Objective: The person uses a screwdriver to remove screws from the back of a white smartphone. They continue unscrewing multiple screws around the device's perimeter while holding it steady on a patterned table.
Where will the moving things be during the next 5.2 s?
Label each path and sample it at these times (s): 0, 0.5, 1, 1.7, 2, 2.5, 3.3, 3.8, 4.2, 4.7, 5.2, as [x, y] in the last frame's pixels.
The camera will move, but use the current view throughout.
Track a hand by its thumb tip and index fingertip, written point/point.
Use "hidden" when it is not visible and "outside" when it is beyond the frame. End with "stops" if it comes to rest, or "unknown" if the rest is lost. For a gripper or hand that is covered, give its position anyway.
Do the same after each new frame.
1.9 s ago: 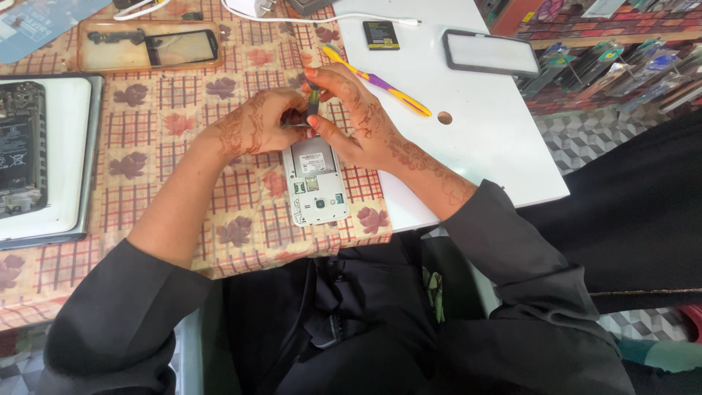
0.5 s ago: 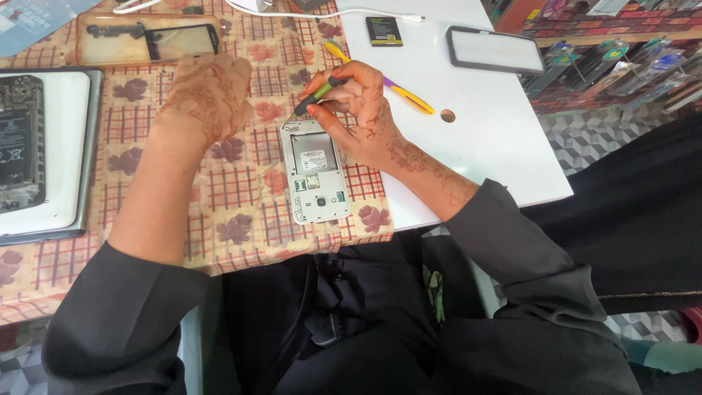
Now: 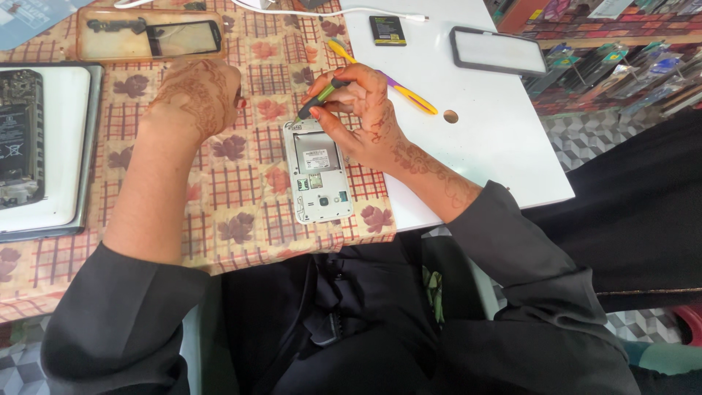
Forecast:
green and black screwdriver: [321, 95] [317, 94] [292, 77] [294, 86] [286, 86] [292, 88] [289, 98] [293, 96] [292, 95] [295, 86] [290, 90]
left hand: [235, 105]/[220, 95] [226, 104]/[235, 93] [232, 104]/[245, 93] [234, 100]/[250, 88] [250, 97]/[262, 85] [284, 136]/[274, 124] [288, 151]/[270, 127] stops
right hand: [319, 114]/[336, 79] [316, 114]/[330, 74] [295, 96]/[296, 43] [293, 114]/[294, 57] [283, 106]/[281, 54] [293, 112]/[289, 51] [294, 116]/[287, 71] [290, 121]/[285, 69] [291, 112]/[282, 66] [294, 107]/[288, 47] [294, 111]/[286, 59]

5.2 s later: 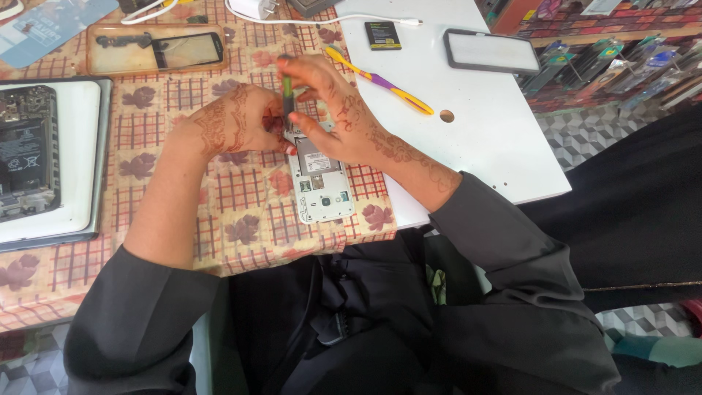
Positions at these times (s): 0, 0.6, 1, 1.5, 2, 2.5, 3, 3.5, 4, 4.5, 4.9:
green and black screwdriver: [287, 95] [288, 97] [288, 99] [288, 95] [293, 91] [295, 91] [299, 85] [298, 86] [304, 91] [297, 91] [288, 98]
white smartphone with open back: [319, 173] [319, 173] [319, 173] [319, 173] [319, 173] [319, 173] [319, 173] [319, 173] [319, 173] [315, 163] [305, 166]
left hand: [287, 155]/[272, 129] [288, 153]/[271, 132] [288, 154]/[271, 133] [288, 154]/[272, 134] [288, 154]/[275, 131] [288, 154]/[273, 133] [288, 156]/[274, 129] [281, 134]/[281, 123] [226, 102]/[234, 90] [230, 108]/[237, 94] [230, 112]/[242, 97]
right hand: [293, 116]/[283, 67] [286, 118]/[278, 60] [283, 123]/[276, 64] [290, 116]/[285, 65] [293, 117]/[293, 58] [291, 114]/[291, 54] [304, 105]/[302, 47] [299, 107]/[304, 48] [302, 111]/[290, 57] [297, 109]/[288, 58] [286, 122]/[287, 65]

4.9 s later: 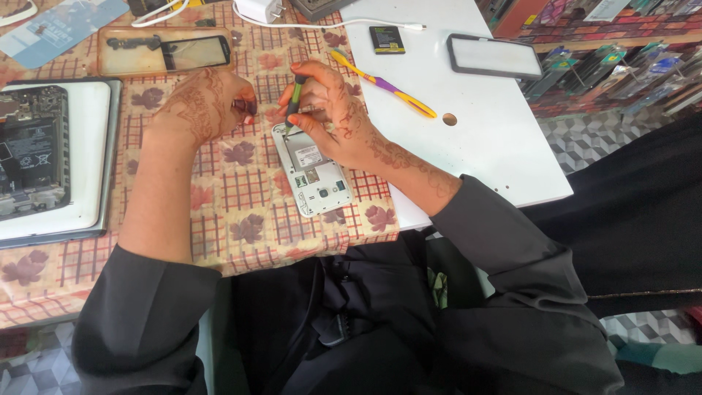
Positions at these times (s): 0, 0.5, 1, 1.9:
green and black screwdriver: [295, 100] [302, 107] [314, 93] [295, 116]
white smartphone with open back: [310, 167] [306, 170] [319, 157] [317, 151]
left hand: [237, 113]/[249, 99] [259, 115]/[247, 97] [245, 109]/[248, 91] [254, 114]/[260, 92]
right hand: [292, 124]/[295, 68] [302, 126]/[294, 70] [311, 109]/[300, 70] [310, 184]/[278, 78]

